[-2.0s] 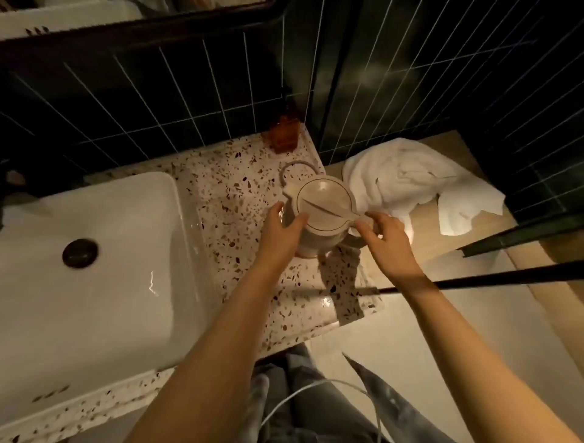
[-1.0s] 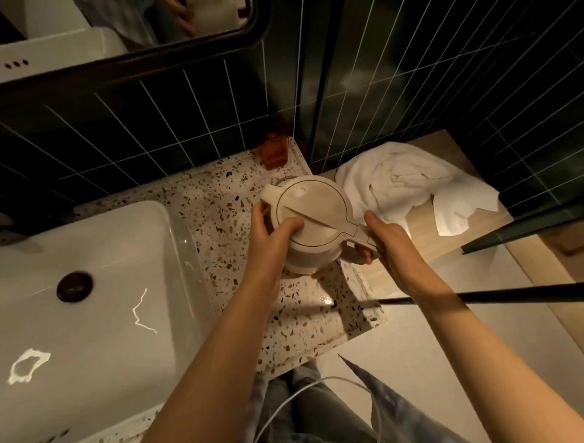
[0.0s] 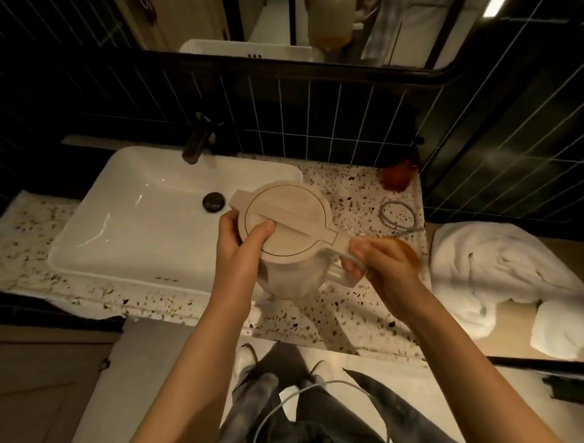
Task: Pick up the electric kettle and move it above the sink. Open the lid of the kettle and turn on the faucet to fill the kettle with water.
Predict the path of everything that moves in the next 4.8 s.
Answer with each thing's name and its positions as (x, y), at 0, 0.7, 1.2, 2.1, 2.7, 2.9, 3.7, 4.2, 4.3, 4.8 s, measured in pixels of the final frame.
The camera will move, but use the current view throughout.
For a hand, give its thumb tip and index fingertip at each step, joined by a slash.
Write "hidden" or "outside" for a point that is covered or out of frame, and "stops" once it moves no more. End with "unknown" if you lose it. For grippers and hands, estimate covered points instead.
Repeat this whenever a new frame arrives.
beige electric kettle: (290, 237) (142, 210) (135, 192) (171, 167) (186, 184) (181, 190) (188, 174) (191, 181) (193, 182) (201, 187)
left hand: (270, 221)/(250, 201) (128, 191)/(97, 156) (116, 162)/(106, 137) (159, 128)/(174, 120) (159, 166)/(176, 169) (168, 159)/(180, 168) (175, 154)/(183, 157) (175, 170)/(173, 172) (177, 170)/(180, 173) (187, 122)/(186, 107)
right hand: (350, 244)/(350, 273) (196, 211)/(188, 233) (177, 193)/(182, 222) (221, 173)/(220, 199) (219, 176)/(217, 199) (224, 179)/(212, 193) (221, 168)/(213, 182) (219, 176)/(220, 201) (220, 175)/(222, 201) (231, 184)/(224, 197)

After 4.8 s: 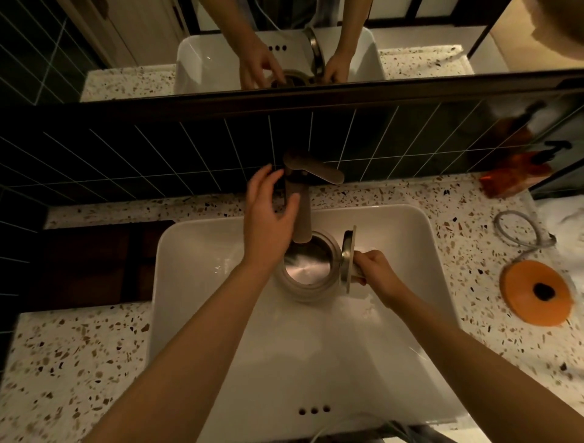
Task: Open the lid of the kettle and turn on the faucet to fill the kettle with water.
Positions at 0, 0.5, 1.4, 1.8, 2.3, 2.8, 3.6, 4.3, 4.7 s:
metal faucet lever: (315, 169) (328, 173) (315, 169) stops
left hand: (296, 192)/(282, 167) (342, 182)/(337, 158) (253, 238)/(244, 222) (275, 248)/(283, 247) (275, 247)/(280, 244) (277, 246)/(284, 247) (275, 245)/(281, 247) (276, 242)/(282, 242) (277, 241)/(286, 245)
right hand: (350, 252)/(350, 275) (350, 251)/(353, 270) (350, 250)/(359, 266) (346, 248)/(347, 272) (350, 252)/(345, 265) (350, 252)/(346, 265) (348, 248)/(345, 266) (356, 253)/(348, 259) (354, 252)/(347, 260)

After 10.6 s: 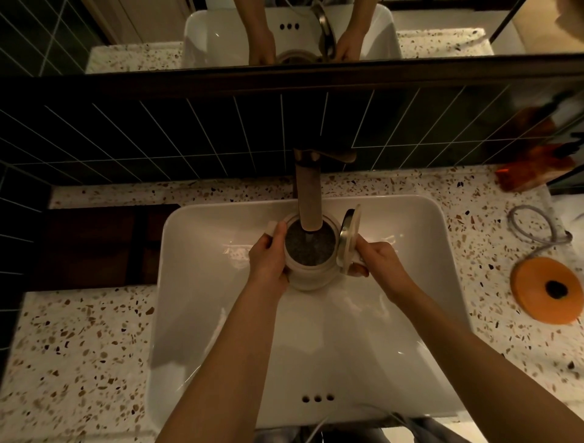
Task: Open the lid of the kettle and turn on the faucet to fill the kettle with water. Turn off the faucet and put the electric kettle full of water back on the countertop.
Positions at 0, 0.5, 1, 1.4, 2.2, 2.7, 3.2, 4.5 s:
beige electric kettle: (312, 250) (319, 249) (318, 250) (310, 252) (312, 278) (378, 313) (550, 383) outside
left hand: (286, 222)/(291, 226) (305, 178)/(295, 138) (344, 181)/(351, 151) (254, 215)/(255, 207) (288, 252)/(288, 253) (346, 274)/(341, 268) (509, 342)/(486, 324) outside
right hand: (355, 233)/(349, 265) (355, 231)/(361, 263) (356, 232)/(354, 261) (353, 234)/(354, 270) (360, 267)/(359, 303) (451, 317)/(426, 357) outside outside

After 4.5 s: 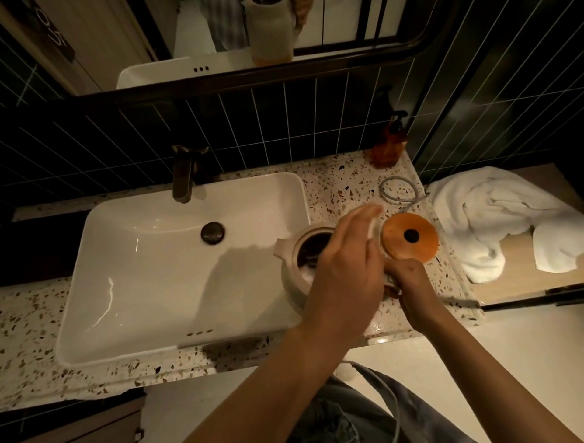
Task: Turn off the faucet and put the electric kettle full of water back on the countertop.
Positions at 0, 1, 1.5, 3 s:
beige electric kettle: (321, 268) (334, 269) (329, 269) (438, 213)
left hand: (374, 236)/(377, 204) (328, 264)/(297, 211) (305, 254)/(303, 235) (418, 205)/(411, 202)
right hand: (376, 256)/(376, 282) (381, 257)/(365, 267) (380, 257)/(366, 263) (473, 208)/(489, 217)

